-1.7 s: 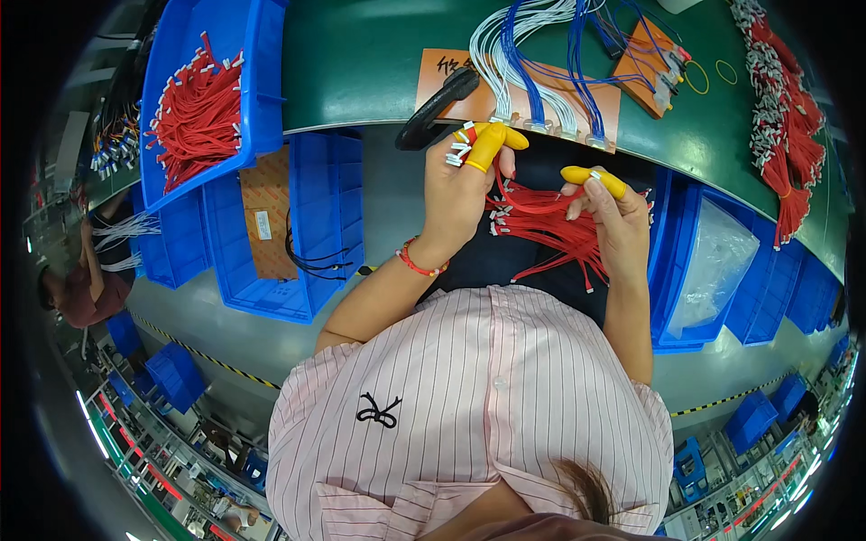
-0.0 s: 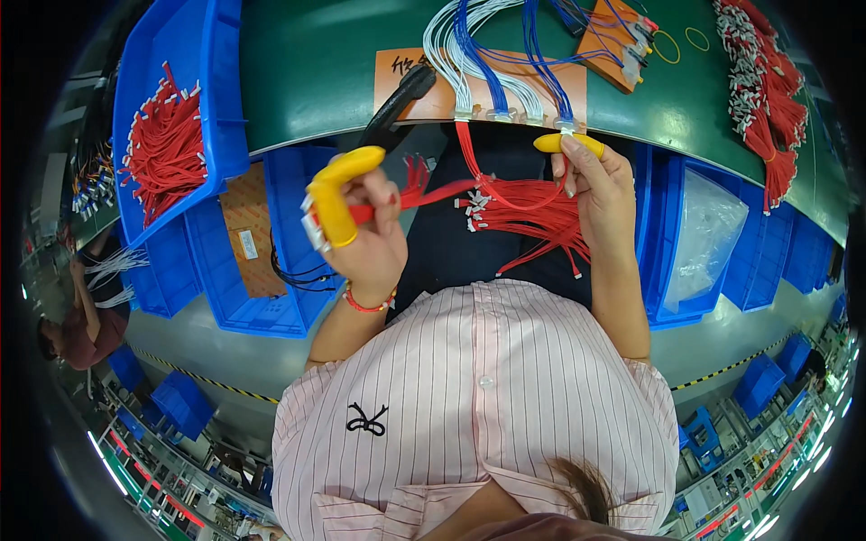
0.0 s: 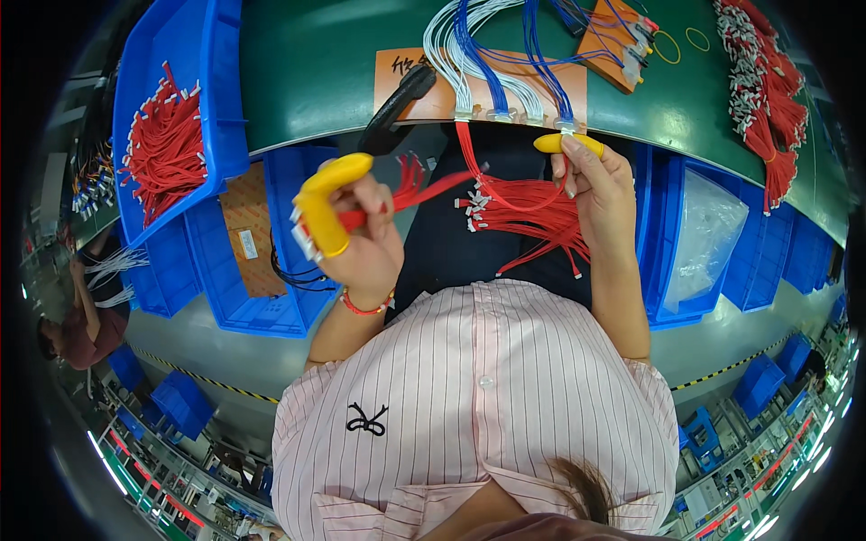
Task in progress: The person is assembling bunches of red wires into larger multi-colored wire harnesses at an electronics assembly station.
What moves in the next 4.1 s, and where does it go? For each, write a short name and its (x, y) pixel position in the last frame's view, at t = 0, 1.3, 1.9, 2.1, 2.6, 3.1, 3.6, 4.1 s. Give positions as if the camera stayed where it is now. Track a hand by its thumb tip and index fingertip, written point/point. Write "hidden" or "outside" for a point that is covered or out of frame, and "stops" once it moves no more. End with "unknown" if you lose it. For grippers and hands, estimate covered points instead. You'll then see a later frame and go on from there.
small bunch of red wires: (379, 208) (451, 188) (91, 160) hidden hidden hidden hidden hidden
large pile of red wires: (165, 146) (165, 146) (165, 146) (165, 146) (165, 146) (161, 83) (176, 26) (156, 29)
left hand: (298, 210)/(351, 158) (457, 154)/(476, 174) (134, 83)/(124, 69) (198, 58)/(199, 46) (173, 178)/(172, 195) (194, 138)/(186, 104) (204, 34)/(181, 40) (207, 23)/(211, 9)
right hand: (573, 139)/(552, 145) (526, 193)/(513, 197) (504, 269)/(515, 241) (510, 274)/(525, 257) (533, 236)/(549, 237) (513, 239)/(523, 232) (526, 239)/(537, 236) (534, 253)/(542, 247)

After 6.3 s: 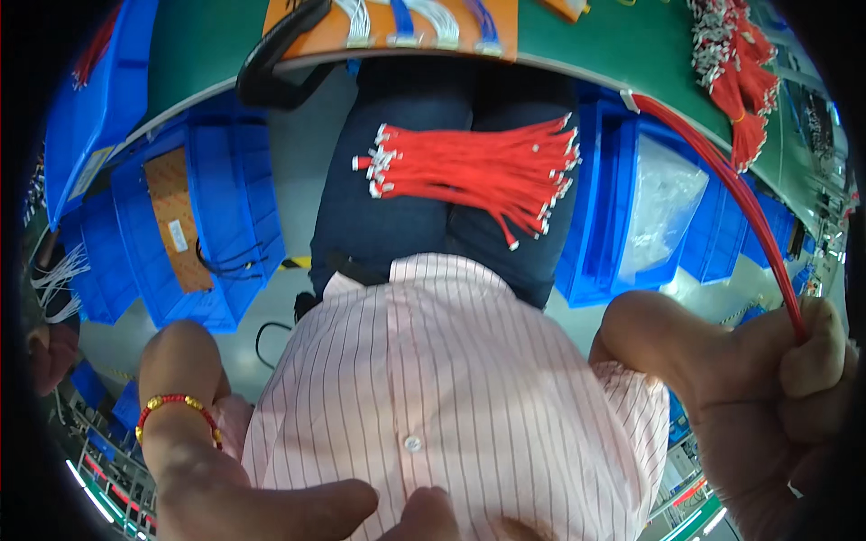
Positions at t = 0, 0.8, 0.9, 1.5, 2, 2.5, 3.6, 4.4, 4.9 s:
red wire with white connectors: (741, 193) (760, 166) (765, 167) (765, 175) (768, 192) (768, 190) (781, 190) (789, 193) (783, 206)
left hand: outside outside/(434, 536) (490, 523)/(458, 530) (492, 483)/(504, 513) (549, 539)/(568, 531) (551, 492)/(583, 489) (553, 523)/(589, 500) (556, 504)/(602, 477) outside/(557, 527)

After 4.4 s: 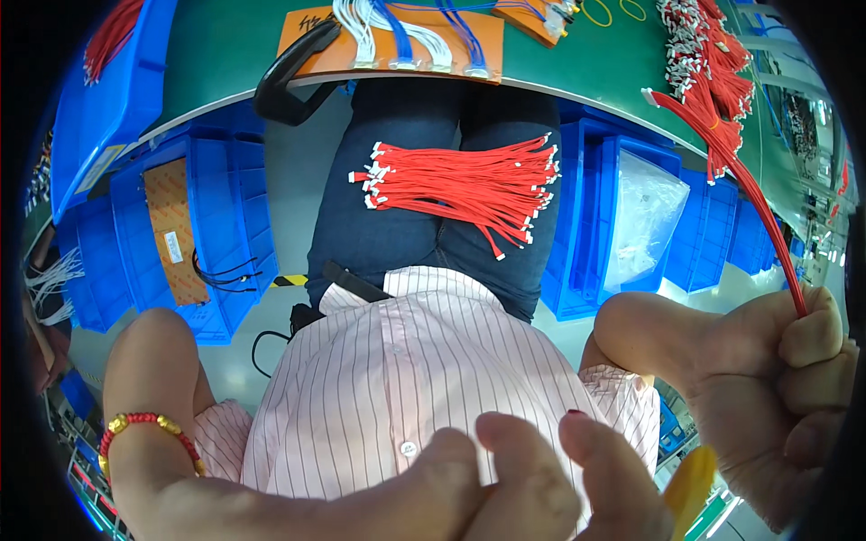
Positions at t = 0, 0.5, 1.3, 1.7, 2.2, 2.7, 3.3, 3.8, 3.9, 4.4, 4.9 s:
red wire with white connectors: (747, 180) (739, 190) (514, 145) (410, 173) (444, 140) (424, 157) (426, 167) (425, 177) (424, 175) (431, 159) (412, 272)
left hand: (546, 475)/(587, 441) (496, 516)/(548, 491) (394, 181)/(419, 121) (393, 162)/(414, 141) (372, 106)/(390, 106) (367, 90)/(386, 90) (344, 111)/(369, 107) (340, 113)/(365, 109) (343, 106)/(373, 100) (364, 78)/(402, 89) (395, 172)/(419, 196)

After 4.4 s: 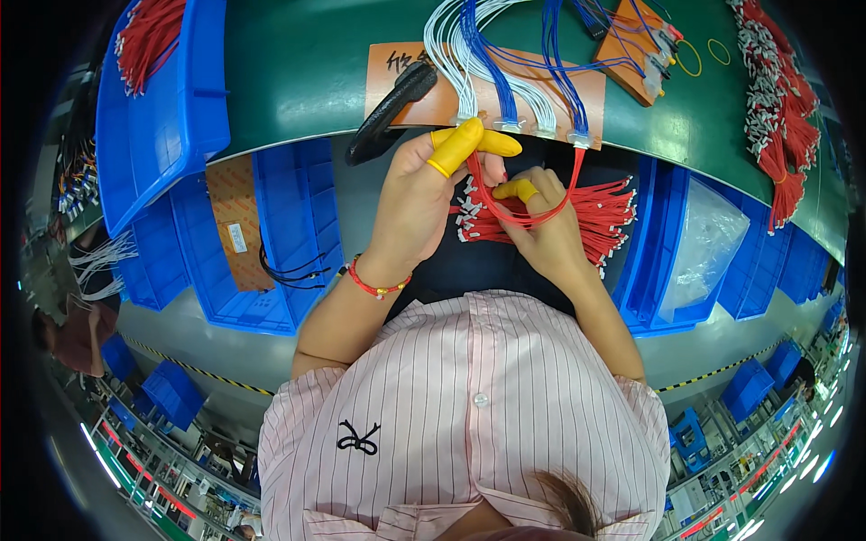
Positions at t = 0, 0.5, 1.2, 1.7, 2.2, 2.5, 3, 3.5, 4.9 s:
red wire with white connectors: (528, 220) (499, 319) (454, 180) (434, 156) (425, 159) (420, 179) (412, 185) (438, 144) hidden
red wire with white connectors: hidden (542, 204) (505, 203) (543, 202) (518, 220) (518, 227) (521, 236) (525, 221) hidden
left hand: (463, 126)/(501, 138) (489, 221)/(510, 246) (476, 172)/(501, 171) (464, 144)/(482, 141) (446, 147)/(481, 142) (438, 169)/(472, 156) (422, 172)/(455, 158) (459, 126)/(499, 139) (467, 149)/(493, 155)
right hand: (503, 208)/(510, 198) (524, 194)/(529, 186) (509, 212)/(507, 195) (629, 205)/(619, 188) (583, 159)/(563, 149) (584, 157)/(565, 151) (595, 154)/(569, 153) (593, 167)/(555, 160) (594, 196)/(591, 183)

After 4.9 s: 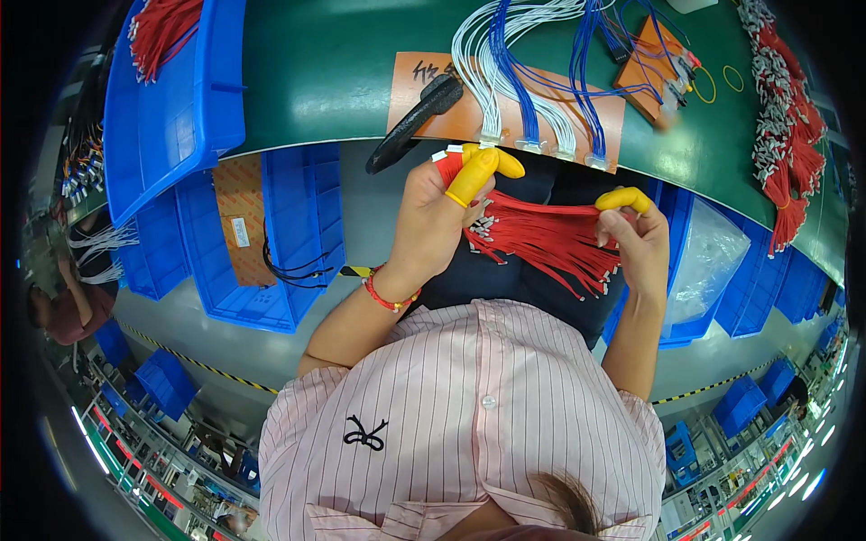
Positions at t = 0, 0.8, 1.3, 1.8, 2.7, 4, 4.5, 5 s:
red wire with white connectors: (541, 210) (532, 249) (536, 241) (544, 242) hidden hidden hidden hidden
red wire with white connectors: hidden hidden hidden hidden (547, 212) (530, 236) (542, 245) hidden
left hand: (485, 164)/(508, 171) (434, 172)/(481, 171) (470, 160)/(508, 163) (494, 159)/(518, 192) (481, 161)/(506, 174) (458, 165)/(498, 162) (489, 148)/(513, 185) (508, 213)/(526, 200)
right hand: (603, 215)/(600, 201) (606, 177)/(574, 176) (585, 189)/(565, 179) (539, 197)/(542, 194) (604, 216)/(599, 204) (592, 184)/(571, 178) (530, 215)/(536, 208) (537, 218)/(538, 204)

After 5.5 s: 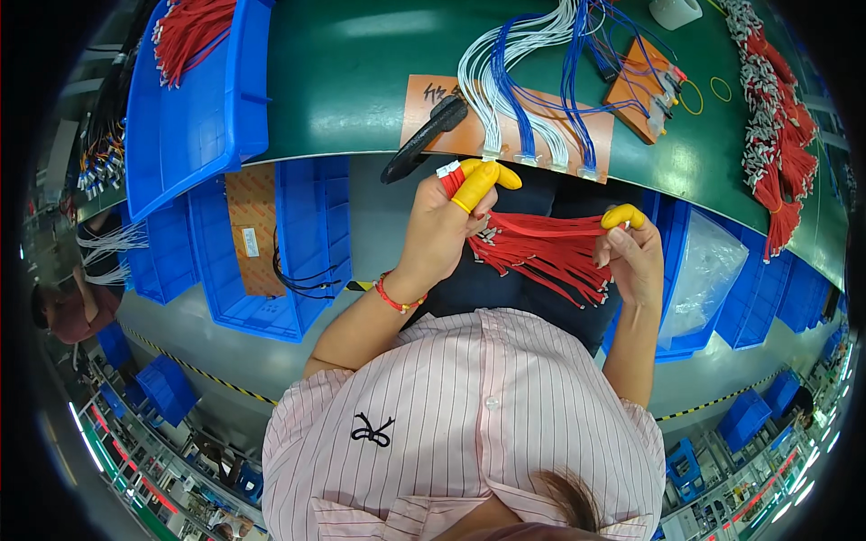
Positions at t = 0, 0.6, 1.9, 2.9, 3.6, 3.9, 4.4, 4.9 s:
red wire with white connectors: (545, 225) (531, 245) (535, 308) hidden hidden hidden hidden hidden
red wire with white connectors: hidden hidden (541, 231) (544, 233) (528, 246) (527, 253) (544, 241) (540, 241)
left hand: (483, 173)/(508, 184) (470, 168)/(506, 171) (500, 217)/(508, 264) (487, 170)/(489, 207) (457, 166)/(498, 170) (434, 175)/(479, 174) (488, 156)/(522, 170) (488, 191)/(522, 216)
right hand: (607, 231)/(600, 220) (591, 190)/(575, 180) (534, 217)/(536, 211) (601, 236)/(595, 226) (589, 187)/(571, 181) (595, 185)/(574, 180) (517, 215)/(525, 207) (539, 210)/(547, 198)

